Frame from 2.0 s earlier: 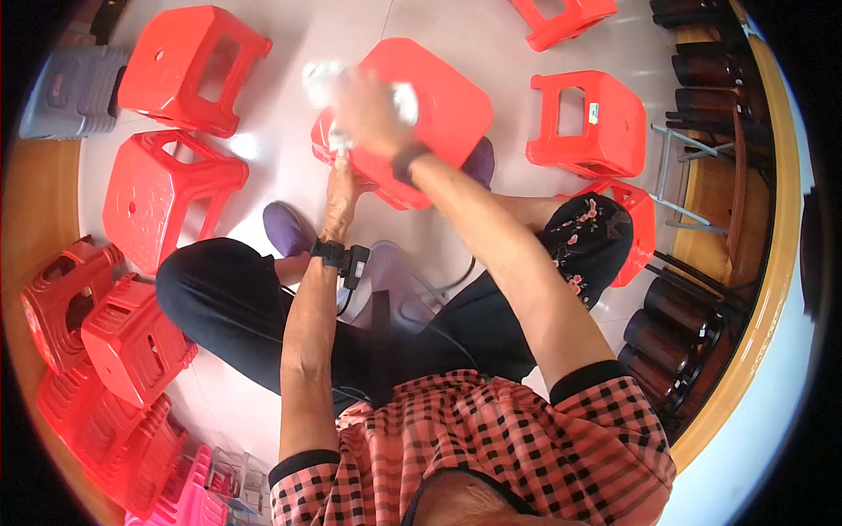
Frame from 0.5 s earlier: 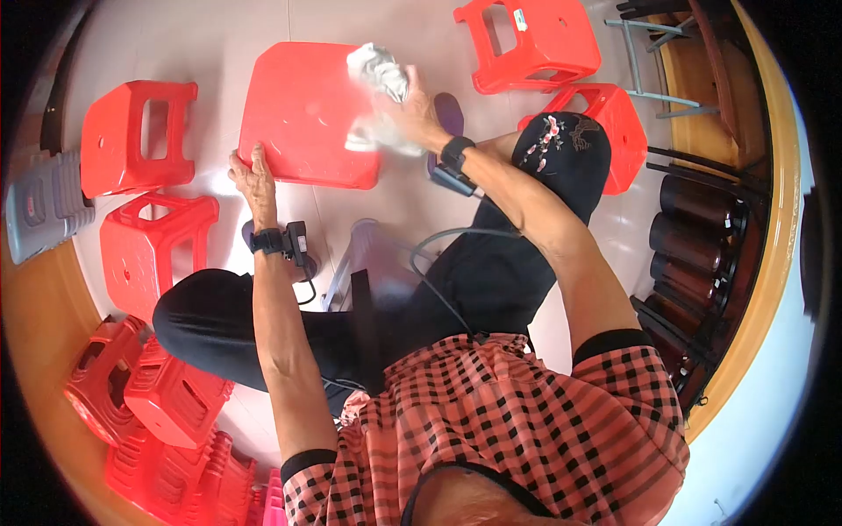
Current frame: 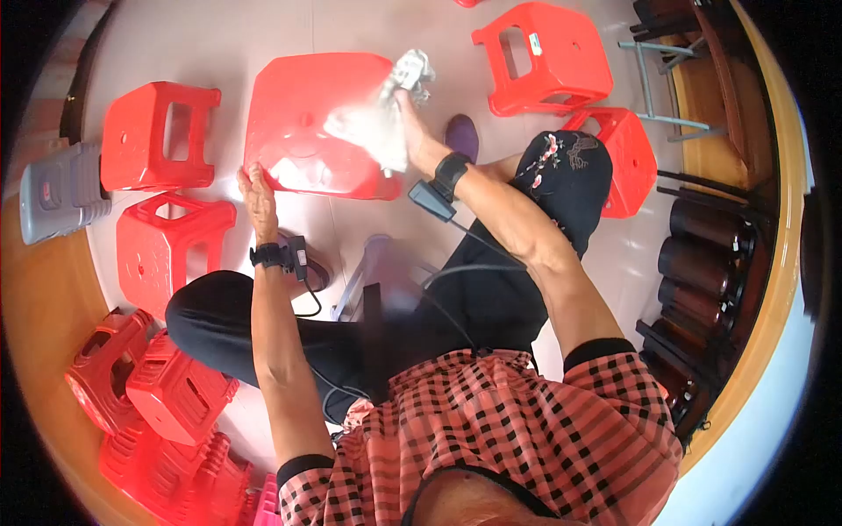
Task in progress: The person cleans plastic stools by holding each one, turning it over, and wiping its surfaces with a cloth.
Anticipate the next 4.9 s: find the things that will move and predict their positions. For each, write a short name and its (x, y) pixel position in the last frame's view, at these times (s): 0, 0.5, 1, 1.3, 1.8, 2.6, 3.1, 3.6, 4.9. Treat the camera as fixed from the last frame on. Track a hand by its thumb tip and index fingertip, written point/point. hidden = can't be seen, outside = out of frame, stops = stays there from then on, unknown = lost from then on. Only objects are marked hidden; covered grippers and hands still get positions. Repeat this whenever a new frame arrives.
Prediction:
white cloth: (385, 112) (323, 146) (367, 69) (281, 63) (312, 197) (337, 206) (256, 92) (357, 74) (272, 174)
red plastic stool: (322, 125) (302, 127) (313, 138) (322, 146) (324, 140) (313, 146) (316, 167) (307, 154) (309, 149)
left hand: (255, 166)/(246, 166) (224, 169)/(209, 162) (278, 173)/(286, 192) (312, 172)/(308, 197) (313, 188)/(317, 191) (269, 182)/(282, 201) (256, 200)/(268, 209) (223, 193)/(242, 193) (280, 208)/(285, 204)
right hand: (394, 89)/(374, 100) (319, 136)/(317, 134) (361, 72)/(368, 65) (313, 58)/(286, 39) (344, 206)/(325, 185) (341, 188)/(323, 173) (272, 93)/(270, 62) (363, 80)/(384, 58) (306, 191)/(278, 193)

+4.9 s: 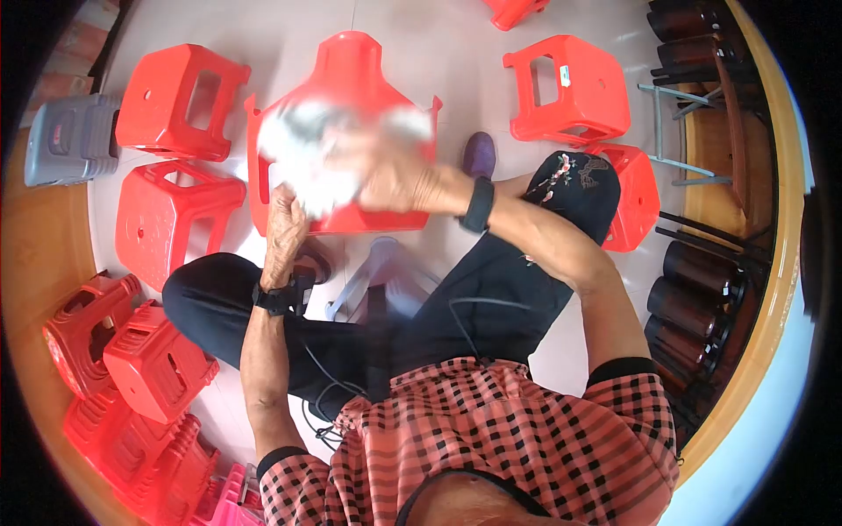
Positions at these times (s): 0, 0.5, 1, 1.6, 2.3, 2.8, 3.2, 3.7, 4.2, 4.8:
white cloth: (316, 151) (336, 54) (420, 177) (422, 93) (313, 176) (311, 203) (384, 212) (290, 193) (460, 124) (450, 144)
red plastic stool: (345, 138) (367, 180) (332, 141) (368, 162) (354, 155) (372, 150) (363, 149) (364, 149) (356, 155) (353, 151)
left hand: (306, 191)/(310, 188) (303, 172)/(319, 181) (270, 167)/(281, 194) (276, 168)/(292, 165) (262, 173)/(272, 159) (281, 162)/(294, 162) (275, 166)/(285, 160) (282, 175)/(289, 167) (266, 167)/(280, 163) (259, 167)/(274, 161)
right hand: (346, 175)/(318, 171) (348, 90)/(341, 64) (427, 157)/(416, 144) (431, 101)/(421, 75) (366, 192)/(335, 178) (343, 221)/(326, 210) (426, 215)/(406, 209) (328, 207)/(315, 198) (474, 143)/(462, 122) (432, 137)/(427, 134)

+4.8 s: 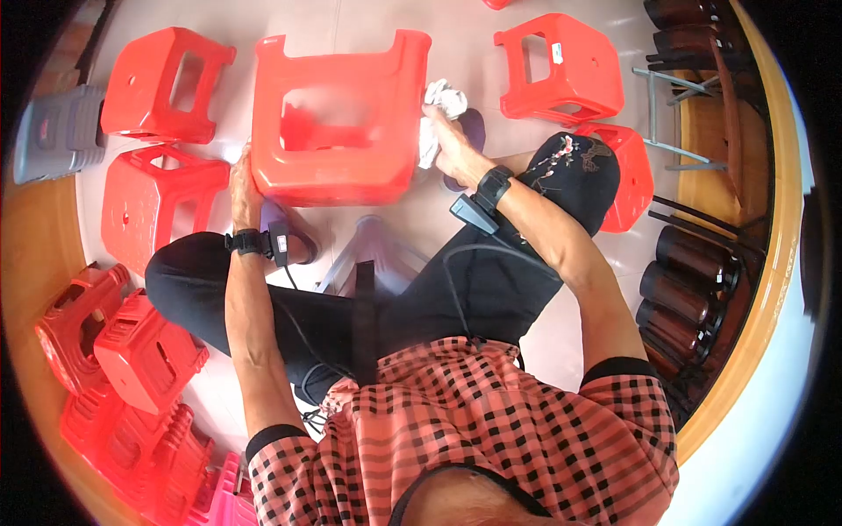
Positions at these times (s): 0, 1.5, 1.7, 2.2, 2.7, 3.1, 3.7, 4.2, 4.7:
white cloth: (439, 116) (334, 96) (342, 20) (291, 44) (411, 71) (426, 92) (428, 99) (432, 78) (370, 146)
red plastic stool: (338, 124) (329, 147) (335, 148) (333, 152) (331, 135) (332, 136) (332, 138) (331, 137) (313, 133)
left hand: (242, 144)/(258, 137) (353, 193)/(337, 196) (335, 180)/(322, 190) (297, 162)/(284, 193) (264, 153)/(258, 182) (256, 155)/(258, 175) (255, 151)/(248, 179) (250, 152)/(258, 159) (241, 154)/(244, 142)
right hand: (420, 108)/(416, 106) (344, 139)/(342, 108) (352, 45)/(362, 25) (309, 67)/(320, 42) (411, 79)/(420, 75) (431, 85)/(441, 95) (414, 94)/(428, 95) (428, 93)/(437, 89) (354, 174)/(364, 140)

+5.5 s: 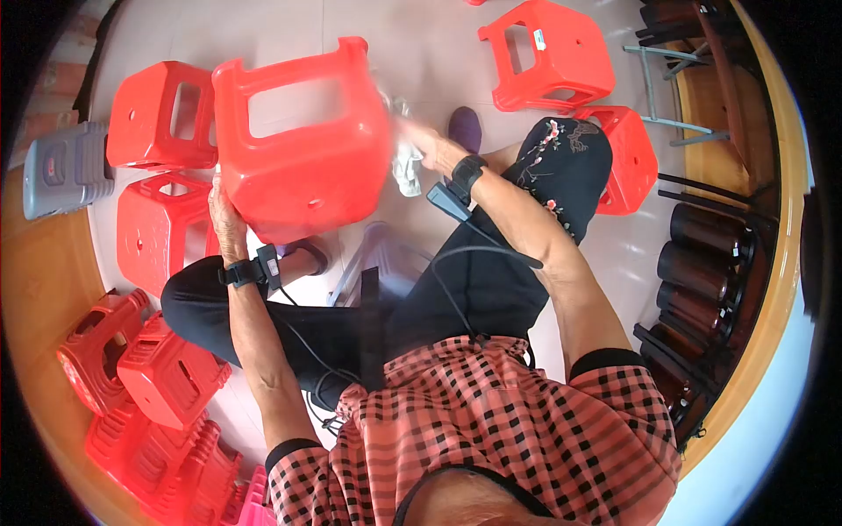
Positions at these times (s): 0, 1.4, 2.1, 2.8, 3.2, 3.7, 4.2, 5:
white cloth: (404, 151) (250, 139) (271, 54) (370, 167) (236, 133) (294, 169) (308, 151) (430, 108)
red plastic stool: (303, 142) (275, 153) (274, 160) (267, 152) (282, 155) (273, 155) (270, 150) (366, 89)
left hand: (213, 176)/(231, 162) (219, 163)/(221, 163) (198, 161)/(201, 160) (187, 162)/(191, 158) (205, 156)/(207, 166) (200, 149)/(205, 161) (196, 147)/(201, 146) (216, 147)/(214, 147)
right hand: (390, 117)/(385, 131) (264, 200)/(257, 158) (263, 78)/(272, 59) (348, 150)/(361, 151) (222, 93)/(231, 89) (318, 193)/(305, 167) (299, 201)/(303, 134) (421, 84)/(431, 88)

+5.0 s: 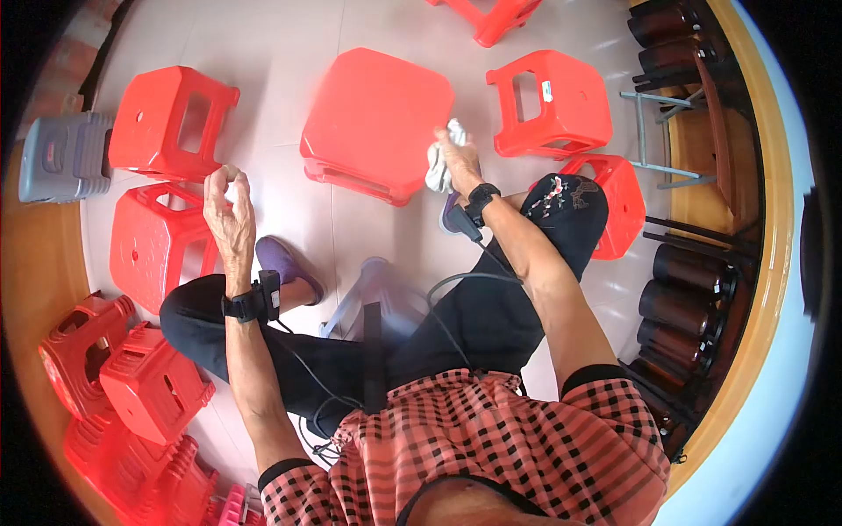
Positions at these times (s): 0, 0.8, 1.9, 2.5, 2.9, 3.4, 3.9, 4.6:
white cloth: (443, 155) (382, 122) (372, 228) (400, 107) (381, 97) (325, 185) (365, 81) (388, 108)
red plastic stool: (378, 125) (396, 68) (419, 26) stops
red plastic stool: (171, 122) (171, 122) (166, 127) (312, 139) (342, 151) (354, 143) (343, 156) (352, 153)
left hand: (238, 175)/(234, 174) (251, 177)/(249, 172) (171, 125)/(181, 119) (358, 181)/(371, 180) (299, 177)/(287, 175) (304, 200)/(324, 201) (307, 198)/(330, 205) (304, 199)/(330, 197)
right hand: (438, 131)/(445, 135) (373, 119)/(383, 100) (367, 216)/(372, 207) (406, 104)/(417, 92) (385, 122)/(392, 93) (338, 219)/(329, 188) (356, 94)/(368, 71) (399, 135)/(398, 110)

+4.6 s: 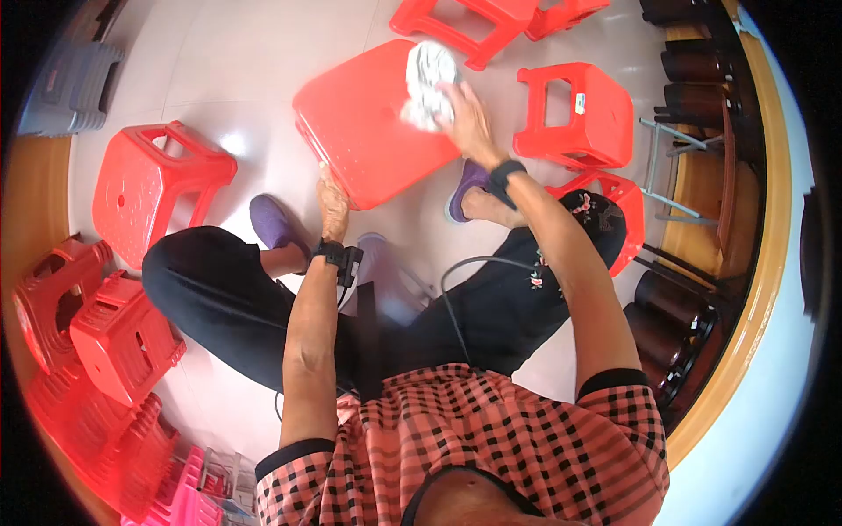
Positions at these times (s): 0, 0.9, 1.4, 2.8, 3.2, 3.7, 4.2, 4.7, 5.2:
white cloth: (429, 84) (460, 139) (445, 165) (461, 146) (444, 61) (453, 117) (436, 52) (475, 154) (419, 134)
red plastic stool: (378, 124) (394, 117) (394, 113) (381, 143) (386, 128) stops
left hand: (318, 163)/(345, 165) (384, 144)/(377, 116) (380, 139)/(375, 111) (332, 162)/(302, 154) (330, 160)/(310, 152) (342, 145)/(310, 148) (352, 151)/(344, 145) (353, 146)/(350, 140) (352, 147)/(353, 142)
right hand: (435, 114)/(439, 89) (461, 142)/(463, 148) (448, 155)/(431, 151) (465, 137)/(456, 132) (459, 53)/(471, 39) (455, 123)/(469, 113) (433, 45)/(449, 41) (458, 166)/(477, 156) (428, 137)/(445, 113)

